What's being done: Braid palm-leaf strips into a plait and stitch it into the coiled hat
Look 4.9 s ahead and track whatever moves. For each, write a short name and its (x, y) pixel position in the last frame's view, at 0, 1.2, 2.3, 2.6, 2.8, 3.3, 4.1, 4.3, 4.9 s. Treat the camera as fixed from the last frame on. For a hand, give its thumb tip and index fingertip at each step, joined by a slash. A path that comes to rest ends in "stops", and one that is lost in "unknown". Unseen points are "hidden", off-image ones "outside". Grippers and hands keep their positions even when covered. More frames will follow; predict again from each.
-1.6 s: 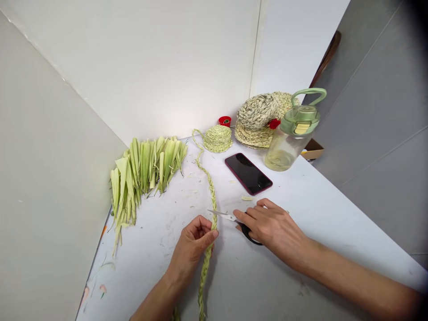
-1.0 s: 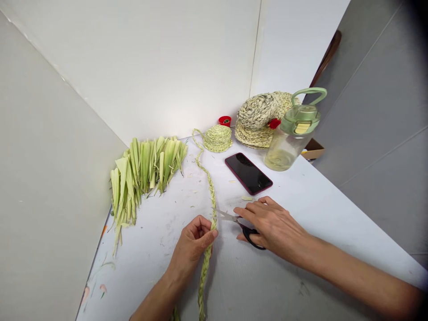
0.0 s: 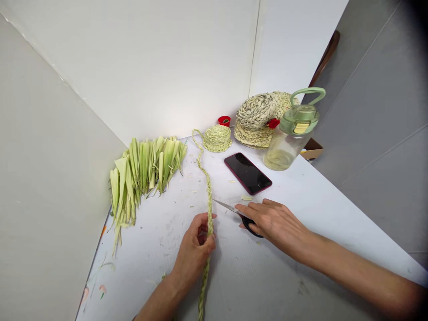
black-handled scissors: (239, 214) (234, 220) (234, 220) (236, 213) (233, 218) (232, 224) (233, 227) (233, 221) (233, 223)
braided palm-leaf plait: (210, 223) (210, 223) (205, 224) (199, 224) (200, 224) (211, 226) (215, 224) stops
left hand: (218, 234)/(215, 217) (212, 219)/(220, 222) (207, 216)/(216, 225) (202, 215)/(206, 226) (201, 216)/(202, 227) (210, 224)/(211, 242) (217, 226)/(226, 231) (218, 226)/(227, 231) (216, 229)/(223, 233)
right hand: (249, 219)/(239, 212) (243, 225)/(232, 218) (240, 226)/(231, 216) (238, 225)/(232, 207) (237, 229)/(230, 211) (236, 230)/(228, 219) (239, 234)/(228, 214) (240, 232)/(230, 213) (241, 230)/(232, 220)

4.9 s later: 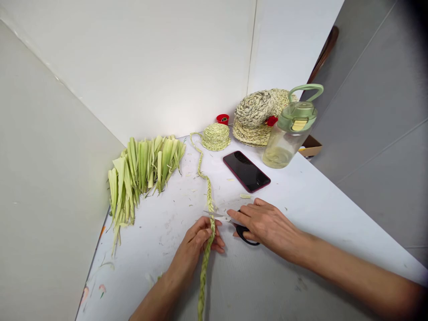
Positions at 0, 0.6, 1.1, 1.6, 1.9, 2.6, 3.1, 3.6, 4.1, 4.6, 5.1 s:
black-handled scissors: (232, 221) (233, 221) (234, 218) (237, 215) (235, 218) (236, 216) (240, 208) (237, 215) (234, 220) (240, 209) (240, 210)
left hand: (214, 227)/(221, 231) (212, 223)/(219, 225) (213, 226)/(222, 227) (210, 226)/(220, 226) (213, 227)/(220, 228) (213, 236)/(221, 236) (208, 217)/(221, 217) (218, 225)/(224, 228) (216, 223)/(210, 229) (218, 227)/(210, 234) (223, 231)/(216, 232)
right hand: (240, 228)/(231, 218) (238, 229)/(229, 212) (243, 221)/(232, 213) (239, 223)/(234, 212) (239, 221)/(234, 216) (237, 228)/(233, 215) (238, 220)/(235, 202) (237, 222)/(235, 213) (237, 226)/(232, 211) (239, 220)/(237, 207) (239, 219)/(238, 212)

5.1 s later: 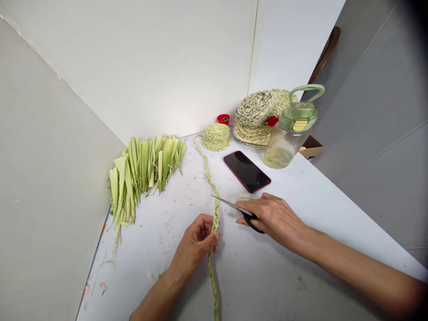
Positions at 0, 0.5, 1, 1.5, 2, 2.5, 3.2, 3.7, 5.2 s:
black-handled scissors: (241, 210) (235, 224) (240, 211) (234, 217) (233, 220) (234, 218) (237, 215) (239, 204) (230, 211)
braided palm-leaf plait: (215, 225) (214, 227) (230, 234) (219, 233) (211, 225) (208, 227) (214, 224) (223, 234) (209, 221)
left hand: (223, 230)/(217, 231) (221, 229)/(216, 229) (238, 252)/(231, 243) (218, 224)/(216, 224) (211, 221)/(214, 220) (210, 217)/(212, 220) (220, 226)/(214, 229) (229, 242)/(218, 244) (213, 211)/(218, 211)
right hand: (239, 218)/(238, 212) (241, 224)/(236, 222) (230, 226)/(230, 214) (227, 235)/(224, 218) (237, 227)/(229, 214) (237, 227)/(233, 212) (241, 226)/(235, 214) (244, 218)/(239, 204) (240, 219)/(229, 208)

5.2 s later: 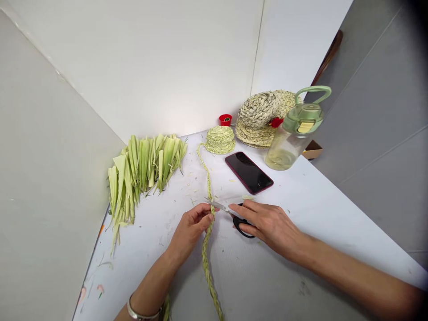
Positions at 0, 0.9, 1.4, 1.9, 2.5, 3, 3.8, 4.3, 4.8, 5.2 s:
black-handled scissors: (232, 213) (237, 209) (236, 209) (231, 219) (239, 206) (235, 212) (236, 209) (233, 215) stops
braided palm-leaf plait: (211, 223) (209, 222) (203, 220) (204, 223) (207, 227) (213, 225) (217, 228) (221, 230) stops
left hand: (215, 213)/(219, 213) (211, 219)/(221, 219) (209, 220)/(212, 222) (211, 225)/(207, 227) (216, 212)/(210, 214) (221, 216)/(211, 212) (225, 220)/(220, 217) (224, 223)/(218, 210) (223, 220)/(215, 211) (224, 220)/(213, 213)
right hand: (242, 221)/(231, 210) (242, 217)/(228, 205) (239, 219)/(227, 210) (235, 228)/(222, 219) (238, 216)/(230, 201) (238, 224)/(229, 203) (244, 217)/(232, 206) stops

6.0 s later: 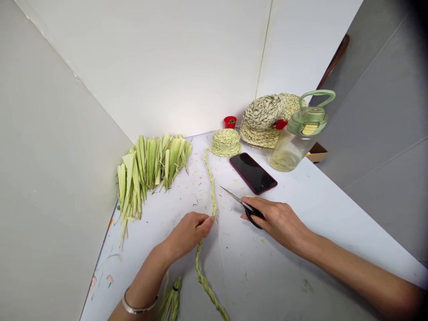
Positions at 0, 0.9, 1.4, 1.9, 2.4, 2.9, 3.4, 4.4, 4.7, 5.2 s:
black-handled scissors: (245, 206) (240, 210) (242, 209) (259, 185) (255, 191) (261, 285) stops
braided palm-leaf plait: (209, 225) (206, 220) (214, 222) (211, 226) (208, 229) (174, 210) (140, 191) stops
smartphone in magenta case: (253, 173) (253, 173) (253, 173) (253, 173) (253, 173) (253, 173) (253, 173) (249, 168) (265, 178) (322, 190)
small palm-leaf trimmings: hidden hidden hidden hidden hidden (211, 219) (211, 219) (211, 219) (211, 219) (235, 206)
left hand: (217, 215)/(202, 234) (210, 203)/(215, 206) (219, 215)/(213, 222) unknown
right hand: (247, 212)/(239, 202) (243, 220)/(235, 204) (250, 216)/(236, 203) (254, 195)/(252, 184) (264, 202)/(256, 189) (277, 284)/(255, 268) (266, 232)/(254, 213) (247, 175)/(257, 152) (264, 182)/(271, 154) (322, 198)/(335, 150)

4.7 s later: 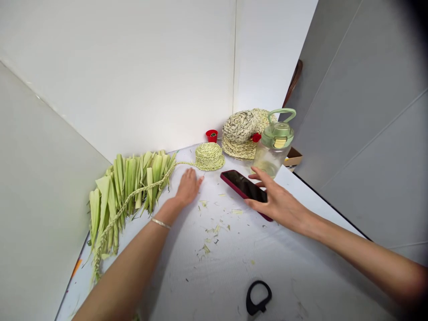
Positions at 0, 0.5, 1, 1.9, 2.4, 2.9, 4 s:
black-handled scissors: (257, 305) (257, 305) (257, 305) (235, 283) (187, 231) stops
smartphone in magenta case: (247, 192) (297, 204) (310, 206) (219, 192) (222, 191) (217, 190) (229, 194)
small palm-leaf trimmings: (213, 234) (218, 226) (235, 220) (276, 207) (275, 207) hidden hidden
left hand: (206, 178)/(201, 170) (213, 261)/(208, 205) unknown
right hand: (246, 197)/(250, 167) (298, 213)/(302, 164) (311, 217)/(316, 163) (232, 229)/(220, 210) (288, 240)/(280, 214) (264, 197)/(262, 200) (387, 229)/(370, 221)

